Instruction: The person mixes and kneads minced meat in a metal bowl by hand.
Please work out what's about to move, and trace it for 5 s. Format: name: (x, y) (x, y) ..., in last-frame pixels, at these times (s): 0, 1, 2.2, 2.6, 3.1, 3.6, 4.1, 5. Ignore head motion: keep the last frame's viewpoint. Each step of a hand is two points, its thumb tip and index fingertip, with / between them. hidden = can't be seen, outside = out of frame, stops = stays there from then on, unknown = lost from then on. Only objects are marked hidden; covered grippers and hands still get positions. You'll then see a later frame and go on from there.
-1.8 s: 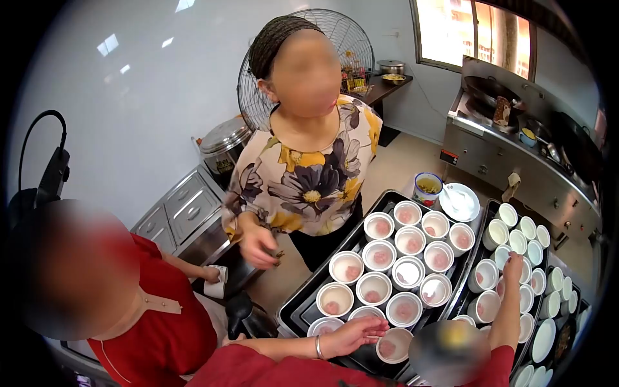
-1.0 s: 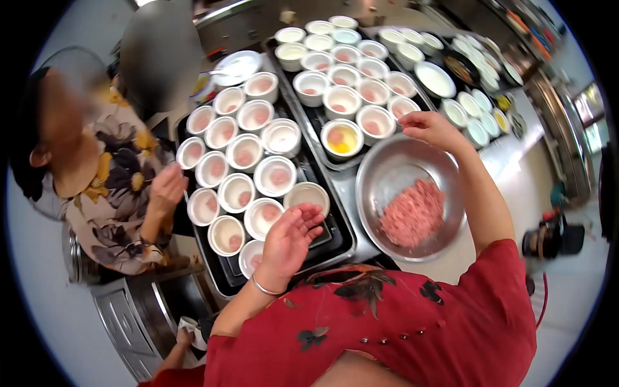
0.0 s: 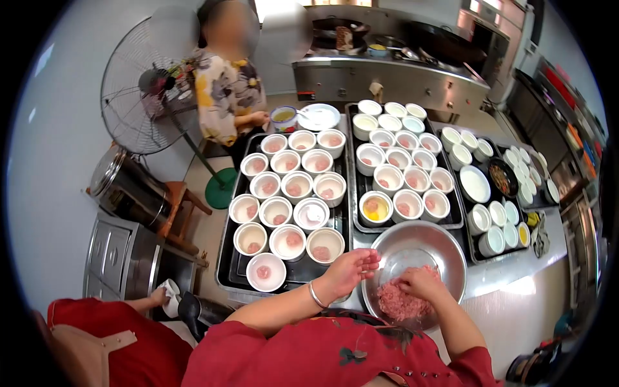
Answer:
small lump of minced meat: hidden hidden hidden hidden (427, 283) (424, 281) (385, 267) (380, 252)
left hand: (366, 252)/(375, 254) (362, 239)/(372, 242) (376, 247)/(386, 251) (378, 249)/(387, 254) (392, 255)/(399, 260) (393, 251)/(401, 257) (388, 244)/(394, 256) (416, 257)/(421, 238)
right hand: (401, 287)/(399, 283) (414, 287)/(414, 278) (418, 297)/(418, 284) (423, 291)/(426, 282) (430, 289)/(434, 284) (423, 287)/(428, 281) (380, 277)/(382, 256) (429, 250)/(418, 239)

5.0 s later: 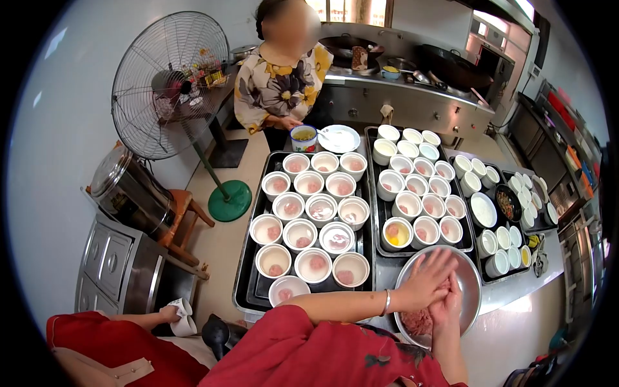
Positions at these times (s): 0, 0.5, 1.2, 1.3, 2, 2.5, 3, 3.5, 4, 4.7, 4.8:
small lump of minced meat: (410, 276) (407, 269) (409, 287) (411, 287) (424, 291) (401, 288) hidden hidden hidden (431, 273) (428, 274)
left hand: (445, 281)/(449, 263) (410, 253)/(414, 258) (415, 271)/(418, 275) (417, 274)/(421, 278) (427, 286)/(427, 282) (408, 271)/(407, 272) (422, 293)/(426, 277) (383, 265)/(409, 271) (430, 290)/(431, 275) (429, 269)/(435, 268) (439, 277)/(441, 268)
right hand: (454, 274)/(445, 264) (455, 278)/(457, 270) (446, 294)/(447, 293) (446, 290)/(446, 289) (425, 292)/(429, 282) (430, 298)/(430, 290) (415, 270)/(402, 266) (394, 300)/(392, 289) (428, 267)/(414, 265) (442, 260)/(428, 256) (441, 262)/(427, 259)

